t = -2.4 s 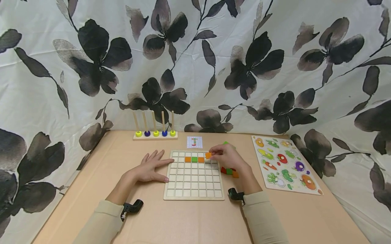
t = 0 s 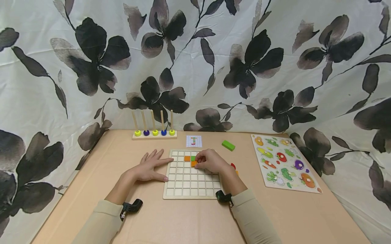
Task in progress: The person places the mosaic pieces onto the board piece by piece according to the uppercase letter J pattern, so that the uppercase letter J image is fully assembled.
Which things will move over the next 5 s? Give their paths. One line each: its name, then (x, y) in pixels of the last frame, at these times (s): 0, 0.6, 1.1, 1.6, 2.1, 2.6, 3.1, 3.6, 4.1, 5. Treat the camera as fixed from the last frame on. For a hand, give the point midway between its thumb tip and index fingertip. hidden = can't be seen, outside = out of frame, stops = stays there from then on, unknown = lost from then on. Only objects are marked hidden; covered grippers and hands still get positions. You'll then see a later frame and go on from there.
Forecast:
right hand: (194, 166) (193, 166) (193, 166) (195, 160) (204, 157) (212, 154) (221, 154) (226, 160) (226, 168) (226, 172)

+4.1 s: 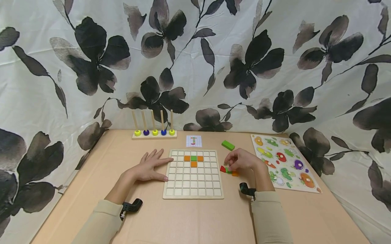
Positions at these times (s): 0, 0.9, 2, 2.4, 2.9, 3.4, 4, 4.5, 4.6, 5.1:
green square mosaic tile: (229, 170) (228, 169) (228, 168) (224, 165) (221, 160) (212, 159) (205, 157) (199, 160) (198, 162) (195, 165)
right hand: (226, 168) (226, 171) (226, 167) (223, 164) (221, 160) (213, 159) (205, 159) (199, 162) (198, 163) (195, 167)

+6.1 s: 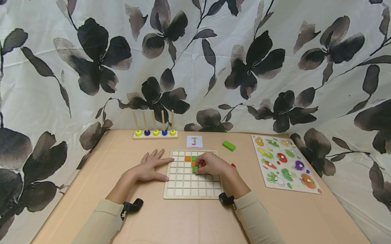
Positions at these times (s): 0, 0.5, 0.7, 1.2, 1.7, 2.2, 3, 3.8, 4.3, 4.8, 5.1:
right hand: (194, 171) (194, 172) (194, 173) (195, 172) (201, 159) (213, 155) (232, 165) (233, 173) stops

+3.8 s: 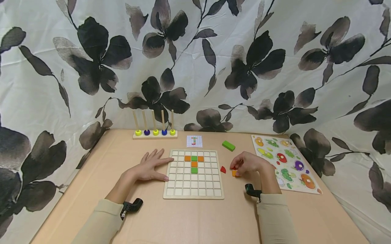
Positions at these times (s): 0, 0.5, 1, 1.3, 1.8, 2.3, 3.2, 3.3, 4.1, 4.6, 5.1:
orange square mosaic tile: (235, 173) (235, 173) (235, 173) (235, 173) (235, 173) (236, 174) (222, 163) (219, 161) (211, 160) (206, 162) (200, 166)
right hand: (233, 173) (233, 174) (233, 174) (233, 174) (233, 174) (234, 174) (222, 164) (220, 163) (212, 162) (207, 163) (200, 168)

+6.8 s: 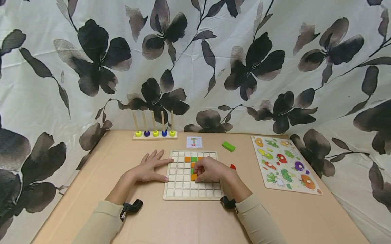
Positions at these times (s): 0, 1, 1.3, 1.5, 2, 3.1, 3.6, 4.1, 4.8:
right hand: (194, 179) (194, 179) (194, 172) (197, 166) (206, 160) (220, 163) (222, 168) (222, 171) (222, 172)

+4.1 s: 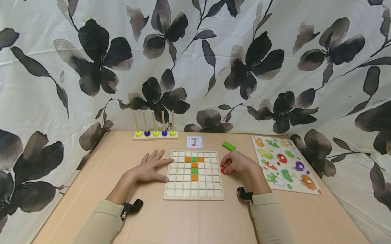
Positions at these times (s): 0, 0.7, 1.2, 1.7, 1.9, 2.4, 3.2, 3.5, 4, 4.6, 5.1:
red triangular mosaic tile: (223, 170) (223, 170) (224, 169) (221, 167) (220, 166) (210, 167) (202, 173) (199, 176) (195, 183) stops
right hand: (222, 171) (223, 171) (223, 169) (220, 166) (218, 166) (209, 168) (202, 174) (198, 177) (194, 183) stops

